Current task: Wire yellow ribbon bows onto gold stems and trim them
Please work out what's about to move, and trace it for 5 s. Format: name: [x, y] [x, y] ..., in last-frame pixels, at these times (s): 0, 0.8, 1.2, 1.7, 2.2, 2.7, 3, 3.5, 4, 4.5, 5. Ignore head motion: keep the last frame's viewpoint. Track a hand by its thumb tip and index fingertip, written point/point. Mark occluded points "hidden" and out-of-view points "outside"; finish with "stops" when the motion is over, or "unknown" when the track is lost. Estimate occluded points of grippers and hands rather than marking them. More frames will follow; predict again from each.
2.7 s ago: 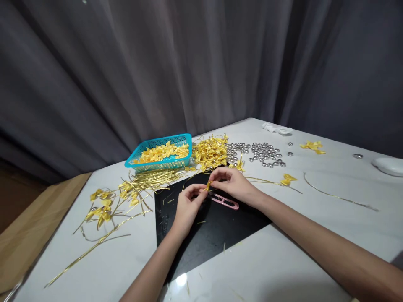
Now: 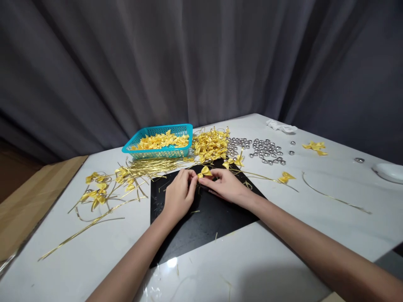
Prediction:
yellow ribbon bow: [205, 173] [185, 167] [172, 165] [196, 169] [193, 169] [204, 178] [206, 180] [208, 184] [208, 182] [190, 211] [186, 210]
thin gold wire stem: hidden hidden hidden hidden hidden hidden hidden hidden hidden [194, 184] [192, 205]
left hand: [196, 177]/[197, 180] [187, 170]/[187, 169] [176, 169]/[178, 172] [194, 172]/[195, 176] [197, 173]/[197, 176] [206, 181]/[208, 184] [206, 184]/[207, 187] [208, 186]/[206, 190] [205, 184]/[204, 187] [188, 210]/[196, 203] [185, 212]/[191, 208]
right hand: [198, 176]/[206, 183] [214, 178]/[211, 175] [199, 183]/[196, 181] [209, 175]/[208, 178] [208, 175]/[208, 180] [211, 169]/[212, 174] [212, 177]/[205, 172] [211, 183]/[206, 187] [214, 177]/[210, 181] [201, 186]/[200, 187] [200, 204]/[194, 209]

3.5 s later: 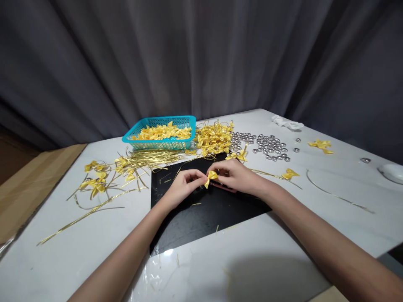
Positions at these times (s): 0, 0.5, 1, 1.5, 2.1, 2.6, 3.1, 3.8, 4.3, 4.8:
yellow ribbon bow: [211, 177] [211, 176] [192, 203] [188, 202] [190, 200] [186, 200] [189, 204] [192, 213] stops
thin gold wire stem: hidden hidden [197, 176] [195, 197] hidden hidden [197, 206] [192, 208] [193, 208] hidden
left hand: [211, 179]/[209, 183] [208, 177]/[207, 180] [190, 202]/[198, 196] [187, 204]/[193, 200] [187, 211]/[193, 195] [188, 202]/[181, 192] [193, 213]/[195, 204] [193, 219]/[200, 206] stops
right hand: [214, 176]/[208, 180] [217, 170]/[213, 174] [205, 178]/[203, 180] [203, 197]/[196, 201] [206, 187]/[200, 191] [207, 183]/[201, 187] [205, 199]/[202, 205] [202, 203]/[194, 211] [204, 205]/[194, 211] [197, 213]/[198, 222]

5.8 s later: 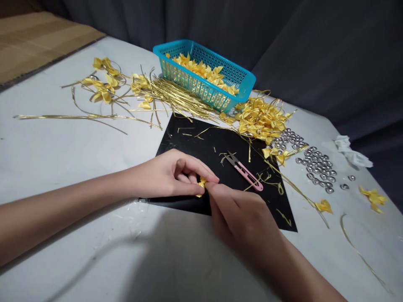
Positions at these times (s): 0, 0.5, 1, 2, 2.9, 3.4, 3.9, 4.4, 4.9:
yellow ribbon bow: [201, 184] [203, 180] [203, 178] [211, 202] [217, 193] [226, 188] stops
left hand: [205, 192]/[218, 185] [204, 186]/[218, 178] [206, 181]/[221, 173] [205, 203]/[212, 215] [212, 208]/[226, 213] [210, 184]/[224, 182] [217, 186]/[222, 185] stops
right hand: [214, 192]/[203, 196] [221, 192]/[222, 209] [219, 179]/[215, 191] [211, 178]/[211, 183] [225, 172]/[223, 180] [221, 170]/[219, 173] [219, 166]/[220, 172] [222, 165]/[222, 168] [225, 165]/[223, 169]

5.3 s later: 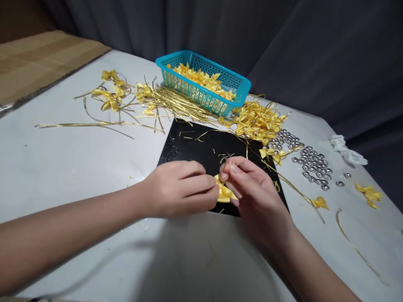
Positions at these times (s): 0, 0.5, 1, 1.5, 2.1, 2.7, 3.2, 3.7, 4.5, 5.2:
yellow ribbon bow: [224, 190] [214, 180] [214, 180] [210, 179] [212, 179] [216, 181] [214, 177] [216, 184] [217, 166] [214, 174]
left hand: [215, 190]/[215, 193] [212, 183]/[210, 172] [216, 190]/[221, 176] [215, 188]/[218, 166] [216, 191]/[217, 169] [217, 186]/[209, 174] [215, 185]/[208, 180] [218, 186]/[208, 185] [213, 167]/[210, 166] [208, 182]/[205, 191]
right hand: [227, 164]/[224, 172] [222, 169]/[222, 172] [225, 167]/[224, 171] [217, 171]/[215, 176] [223, 178]/[220, 182] [220, 192]/[220, 200] [219, 188]/[214, 194] [223, 178]/[215, 188] [211, 171]/[214, 173] [211, 172]/[224, 190]

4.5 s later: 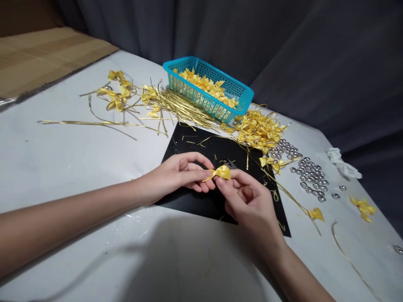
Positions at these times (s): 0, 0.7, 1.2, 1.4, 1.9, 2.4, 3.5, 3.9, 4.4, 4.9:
yellow ribbon bow: [220, 174] [216, 181] [210, 174] [212, 174] [212, 178] [210, 183] [215, 192] [220, 192] [214, 184] [207, 183]
thin gold wire stem: hidden hidden hidden [220, 176] [220, 181] hidden hidden hidden [213, 191] [212, 177]
left hand: [215, 174]/[212, 173] [209, 188]/[206, 197] [208, 184]/[203, 191] [207, 182]/[203, 190] [204, 189]/[199, 194] [203, 193]/[199, 200] [207, 186]/[211, 188] [207, 189]/[211, 196] [204, 187]/[204, 190] [201, 183]/[198, 175]
right hand: [213, 178]/[216, 181] [214, 179]/[225, 198] [219, 176]/[212, 183] [225, 175]/[223, 185] [226, 176]/[225, 185] [215, 185]/[210, 188] [212, 183]/[209, 181] [218, 177]/[215, 182] [222, 174]/[219, 178] [222, 171]/[217, 173]

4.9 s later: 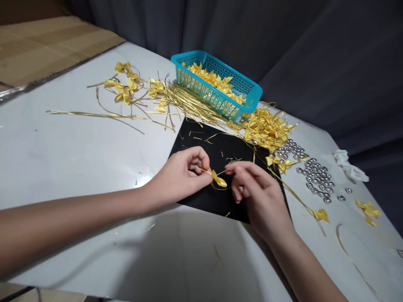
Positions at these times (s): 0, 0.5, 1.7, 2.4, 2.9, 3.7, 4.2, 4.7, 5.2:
yellow ribbon bow: [217, 179] [213, 176] [222, 181] [222, 179] [224, 176] [243, 158] [217, 176] stops
thin gold wire stem: [221, 174] [217, 189] hidden hidden hidden [228, 179] [203, 199] stops
left hand: [210, 178]/[207, 171] [210, 179]/[210, 172] [226, 185]/[221, 177] [220, 174]/[215, 183] [220, 175]/[215, 182] [217, 180]/[215, 182] [219, 178]/[220, 176] [216, 172]/[221, 175] [219, 173]/[218, 175]
right hand: [232, 167]/[226, 169] [221, 180]/[218, 181] [226, 172]/[226, 173] [223, 170]/[224, 174] [222, 187]/[220, 188] [249, 168]/[240, 161] [231, 182]/[214, 172] [228, 180]/[214, 177] [228, 179]/[217, 176]

